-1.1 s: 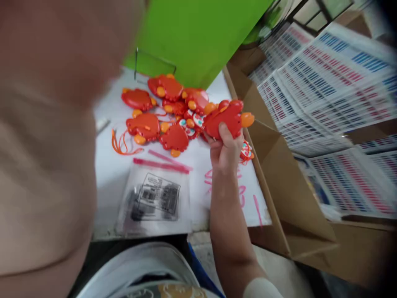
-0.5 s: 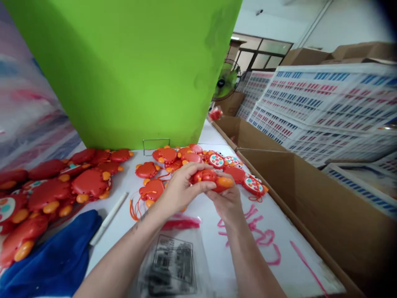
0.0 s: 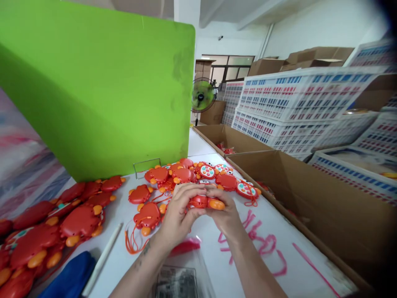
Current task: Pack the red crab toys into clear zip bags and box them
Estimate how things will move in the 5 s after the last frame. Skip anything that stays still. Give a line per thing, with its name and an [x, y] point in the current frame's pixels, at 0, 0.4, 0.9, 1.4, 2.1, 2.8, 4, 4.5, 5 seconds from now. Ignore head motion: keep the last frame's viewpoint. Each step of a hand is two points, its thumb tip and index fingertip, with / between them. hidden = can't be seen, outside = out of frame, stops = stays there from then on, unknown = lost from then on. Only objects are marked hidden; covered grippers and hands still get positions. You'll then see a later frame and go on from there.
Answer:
red crab toy: [201, 201] [202, 203] [202, 201] [199, 196] [201, 189] stops
left hand: [208, 212]/[207, 194] [207, 212]/[207, 196] [206, 211]/[206, 195] [206, 209]/[196, 187] [198, 202]/[201, 203] [187, 194]/[190, 195] [196, 202]/[198, 201] [197, 203]/[198, 205] [198, 200]/[199, 202]
right hand: [202, 209]/[207, 197] [203, 209]/[206, 199] [202, 207]/[205, 198] [201, 206]/[206, 194] [204, 198]/[208, 189] [205, 202]/[210, 192] [203, 201]/[207, 191] [202, 201]/[206, 192] [204, 197]/[206, 191]

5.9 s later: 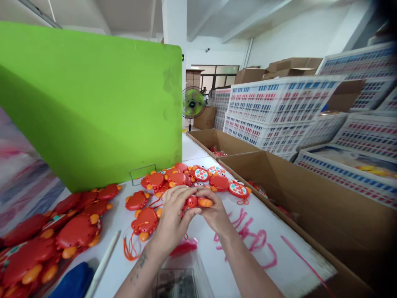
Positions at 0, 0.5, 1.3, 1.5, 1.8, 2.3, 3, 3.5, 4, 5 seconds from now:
red crab toy: [194, 200] [195, 203] [200, 189] [199, 189] [200, 189] [199, 190] [201, 190] [197, 192] [188, 197] [192, 202]
orange lanyard cord: hidden hidden [198, 215] [191, 217] [181, 234] [182, 243] [205, 231] [194, 225] [189, 229] [194, 232]
left hand: [200, 210]/[197, 191] [201, 212]/[200, 196] [197, 205]/[193, 200] [201, 206]/[199, 207] [198, 206]/[196, 217] [199, 207]/[200, 221] [217, 226]/[219, 212] [193, 205]/[188, 191] [190, 203]/[190, 191] [200, 221]/[197, 186]
right hand: [194, 210]/[197, 197] [194, 212]/[196, 198] [201, 196]/[208, 188] [200, 197]/[207, 190] [201, 196]/[209, 190] [201, 197]/[207, 191] [202, 195]/[208, 188] [198, 201]/[204, 188] [192, 205]/[192, 190] [192, 205]/[189, 196]

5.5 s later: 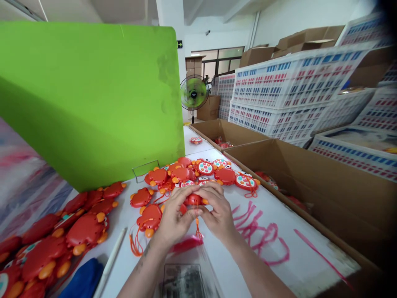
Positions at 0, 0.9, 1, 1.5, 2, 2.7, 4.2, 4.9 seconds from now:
red crab toy: [194, 199] [194, 190] [197, 188] [197, 189] [196, 188] [199, 187] [194, 189] [195, 188]
orange lanyard cord: [198, 228] [190, 221] [191, 213] [192, 230] [194, 237] [195, 233] [191, 220] [171, 236]
left hand: [203, 212]/[199, 188] [183, 193]/[183, 188] [183, 192]/[183, 196] [201, 209]/[195, 219] [203, 213]/[197, 223] [206, 214]/[204, 219] [191, 197]/[197, 209] [187, 194]/[190, 206]
right hand: [197, 203]/[190, 193] [197, 195]/[197, 181] [198, 194]/[199, 180] [199, 194]/[200, 180] [199, 193]/[199, 178] [197, 194]/[200, 178] [195, 194]/[197, 181] [201, 193]/[199, 181]

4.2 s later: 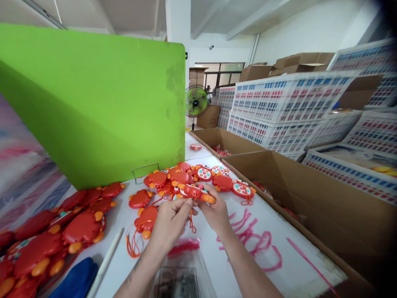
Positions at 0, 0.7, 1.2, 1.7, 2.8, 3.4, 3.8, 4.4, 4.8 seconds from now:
red crab toy: [195, 192] [195, 192] [193, 193] [192, 193] outside outside outside outside outside
orange lanyard cord: [191, 221] [173, 234] [169, 236] [170, 234] outside outside outside hidden hidden
left hand: [193, 199]/[198, 211] [190, 195]/[191, 207] [190, 200]/[184, 201] [182, 200]/[186, 192] outside outside outside outside outside
right hand: [196, 197]/[197, 185] [200, 196]/[199, 184] [197, 198]/[196, 186] [195, 197]/[196, 185] outside outside outside outside outside

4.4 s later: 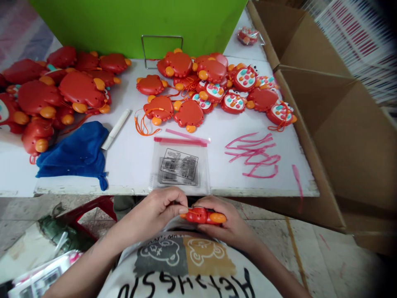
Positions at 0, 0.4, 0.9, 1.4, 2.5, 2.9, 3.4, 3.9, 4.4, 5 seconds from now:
red crab toy: [199, 215] [200, 213] [197, 212] [197, 212] [199, 210] [197, 208] [202, 204] [200, 183] [199, 183] [197, 181]
left hand: [185, 206]/[185, 213] [185, 206]/[183, 212] [184, 202]/[182, 208] [185, 199]/[185, 206] [202, 225]/[204, 202] [200, 217]/[202, 204] [200, 214]/[195, 200] [194, 192]/[203, 190] [193, 191]/[190, 187] [196, 189]/[199, 169]
right hand: [199, 229]/[195, 211] [199, 224]/[194, 206] [198, 227]/[194, 208] [198, 226]/[194, 207] [198, 222]/[197, 203] [193, 218]/[194, 204] [202, 212]/[198, 195] [202, 190]/[199, 174] [199, 192]/[196, 174] [196, 191]/[198, 168]

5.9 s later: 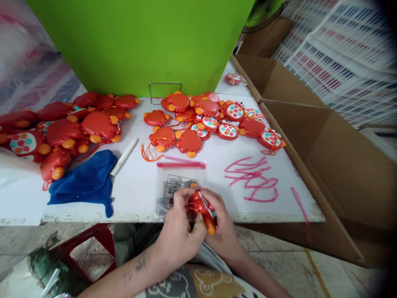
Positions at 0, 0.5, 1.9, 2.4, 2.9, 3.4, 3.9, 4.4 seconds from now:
red crab toy: [200, 206] [198, 203] [203, 209] [205, 198] [207, 193] [208, 191] [208, 190] [238, 148]
orange lanyard cord: [190, 222] hidden hidden [192, 204] [201, 204] [205, 208] [207, 204] [218, 167]
left hand: [197, 218]/[196, 194] [196, 212]/[193, 191] [207, 217]/[212, 204] [202, 210]/[192, 196] [198, 208]/[197, 221] [201, 215]/[198, 228] [205, 212]/[205, 217] [190, 200]/[194, 194]
right hand: [201, 218]/[202, 194] [200, 218]/[197, 202] [198, 215]/[199, 207] [205, 204]/[201, 189] [209, 197]/[203, 182] [209, 197]/[207, 183] [207, 198]/[206, 183] [235, 154]/[241, 141]

